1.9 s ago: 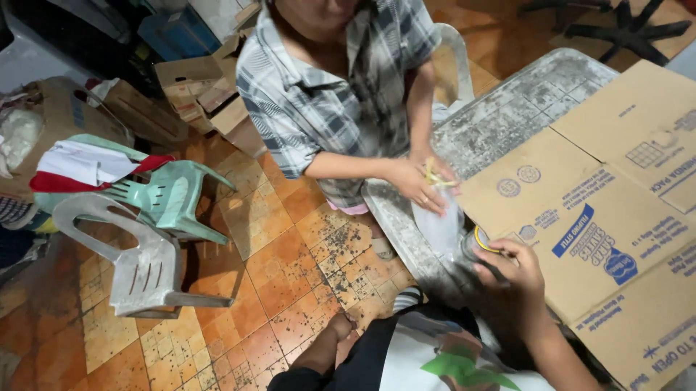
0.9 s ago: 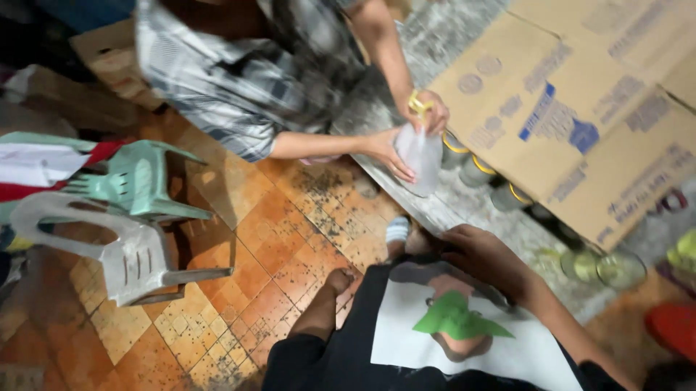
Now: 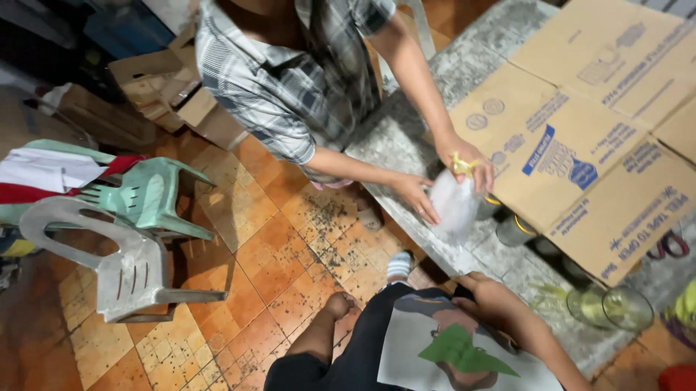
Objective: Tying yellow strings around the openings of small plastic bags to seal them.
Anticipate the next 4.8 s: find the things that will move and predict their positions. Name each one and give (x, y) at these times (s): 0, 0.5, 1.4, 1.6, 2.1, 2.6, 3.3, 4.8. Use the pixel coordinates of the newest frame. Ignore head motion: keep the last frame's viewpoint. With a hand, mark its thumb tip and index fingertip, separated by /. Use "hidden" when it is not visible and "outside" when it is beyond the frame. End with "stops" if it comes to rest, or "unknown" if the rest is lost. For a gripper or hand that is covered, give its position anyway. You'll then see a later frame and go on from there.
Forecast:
small translucent plastic bag with yellow string tie: (456, 203) (458, 195) (437, 180) (438, 181) (436, 178) (437, 175) (435, 180) (459, 184)
left hand: (355, 302)/(357, 302) (284, 170)/(288, 169) outside outside outside outside (305, 98)/(319, 78) (423, 197)/(415, 152)
right hand: (456, 301)/(453, 279) (456, 189)/(514, 138) (431, 174)/(440, 146) (432, 174)/(440, 148) (432, 171)/(439, 147) (430, 170)/(438, 147) (432, 178)/(441, 151) (514, 177)/(515, 156)

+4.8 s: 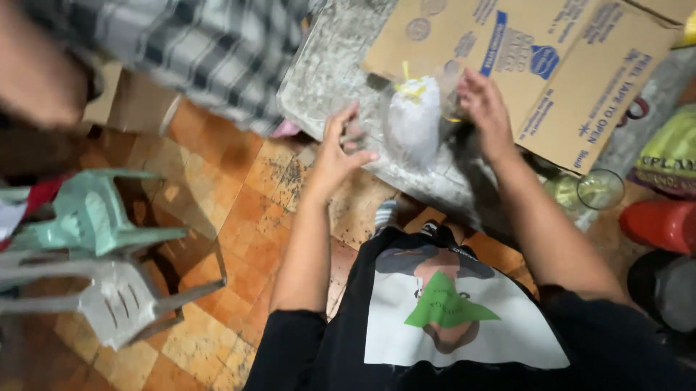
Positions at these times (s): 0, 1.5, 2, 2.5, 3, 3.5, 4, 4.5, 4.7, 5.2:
small translucent plastic bag with yellow string tie: (414, 125) (459, 168) (480, 165) (474, 160) (476, 173) (484, 172) (467, 161) (474, 167) (467, 172) (469, 182)
left hand: (379, 152)/(355, 100) (480, 140)/(488, 131) (490, 179)/(482, 165) (464, 150)/(466, 144) (504, 155)/(506, 151) (508, 156)/(510, 155) (461, 183)/(472, 135) (463, 167)/(466, 165) (462, 163)/(472, 157) (472, 194)/(499, 159)
right hand: (473, 101)/(468, 71) (438, 183)/(474, 141) (450, 170)/(475, 137) (452, 166)/(480, 132) (501, 157)/(485, 150) (479, 182)/(505, 163) (471, 164)/(501, 184) (446, 175)/(477, 131) (452, 161)/(458, 156) (456, 164)/(463, 159)

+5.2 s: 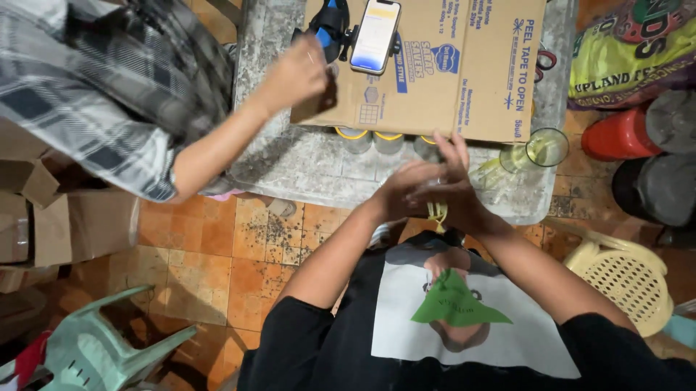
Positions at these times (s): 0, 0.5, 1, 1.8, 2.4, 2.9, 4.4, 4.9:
small translucent plastic bag with yellow string tie: (427, 203) (429, 197) (426, 198) (426, 202) (436, 204) (432, 192) (452, 186) (465, 190)
left hand: (437, 209)/(445, 170) (439, 212)/(444, 169) (429, 199)/(446, 180) (445, 203)/(453, 190) (444, 210)/(467, 186) (446, 210)/(462, 158) (453, 249)/(447, 249) (499, 225)/(491, 221)
right hand: (407, 196)/(411, 189) (446, 200)/(449, 197) (433, 202)/(432, 197) (423, 209)/(441, 132) (422, 200)/(417, 163) (400, 197)/(397, 183) (408, 190)/(409, 182) (412, 204)/(410, 192)

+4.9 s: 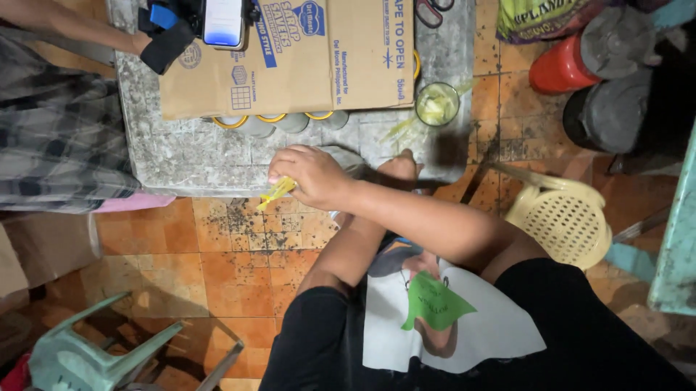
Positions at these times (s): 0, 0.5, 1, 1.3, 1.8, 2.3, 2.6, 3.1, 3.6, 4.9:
small translucent plastic bag with yellow string tie: (339, 163) (323, 168) (314, 175) (293, 192) (276, 200) (265, 194) (264, 191) (263, 193) (247, 198) (259, 186)
left hand: (389, 192)/(383, 189) (355, 191)/(350, 193) (350, 232)/(337, 234) (224, 269)/(224, 264) (252, 170)/(249, 162) (243, 179)/(251, 157) (247, 184)/(253, 192) (257, 188)/(258, 165) (161, 168)/(164, 167) (239, 164)/(245, 164)
right hand: (285, 188)/(276, 177) (283, 181)/(275, 175) (276, 182)/(272, 176) (272, 181)/(264, 182) (254, 208)/(252, 197) (257, 183)/(257, 183) (252, 181)/(255, 184) (254, 182)/(258, 183) (240, 186)/(237, 187) (264, 179)/(279, 167)

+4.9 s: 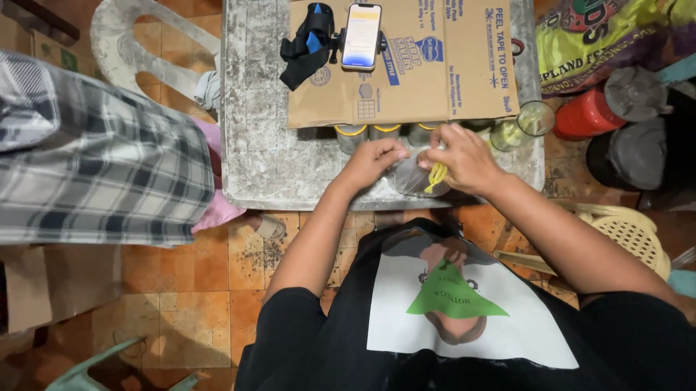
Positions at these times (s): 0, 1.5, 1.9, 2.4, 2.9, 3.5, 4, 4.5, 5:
small translucent plastic bag with yellow string tie: (416, 176) (444, 198) (458, 188) (452, 182) (445, 176) (447, 174) (459, 177) (463, 170) (472, 181)
left hand: (406, 153)/(409, 155) (497, 173)/(497, 182) (533, 218)/(530, 189) (486, 108)/(477, 114) (426, 120)/(432, 125) (459, 178)/(448, 181) (460, 175)/(467, 176) (466, 161)/(466, 151) (452, 160)/(459, 156)
right hand: (422, 169)/(433, 160) (435, 179)/(431, 166) (444, 172)/(438, 161) (430, 174)/(430, 169) (431, 155)/(430, 148) (426, 150)/(422, 136) (429, 160)/(443, 141) (469, 144)/(463, 135) (480, 188)/(478, 183)

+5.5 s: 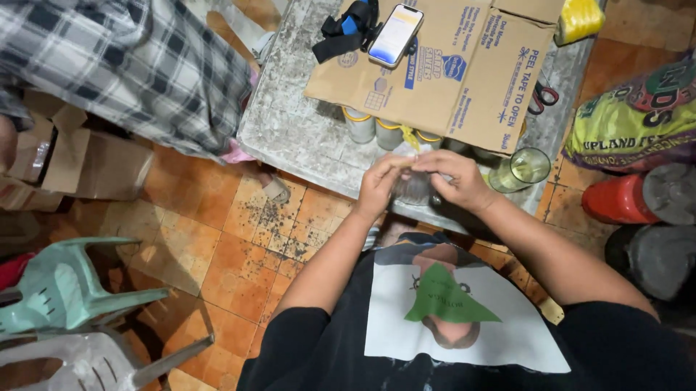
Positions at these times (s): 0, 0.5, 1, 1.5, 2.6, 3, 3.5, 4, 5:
small translucent plastic bag with yellow string tie: (412, 182) (410, 180) (408, 180) (412, 178) (406, 181) (406, 177) (404, 177) (403, 178) (402, 170)
left hand: (402, 164)/(415, 159) (406, 180)/(411, 183) (408, 162)/(403, 159) (402, 166)/(405, 163) (410, 170)/(410, 170) (410, 169)/(411, 167) (409, 169)/(409, 167) (412, 170)/(412, 168) (405, 148)/(400, 145)
right hand: (426, 171)/(415, 169) (413, 165)/(420, 136) (415, 165)/(421, 134) (417, 166)/(429, 131) (411, 180)/(416, 180) (410, 174)/(415, 175) (407, 170)/(413, 173) (410, 179)/(417, 185) (408, 181)/(412, 180)

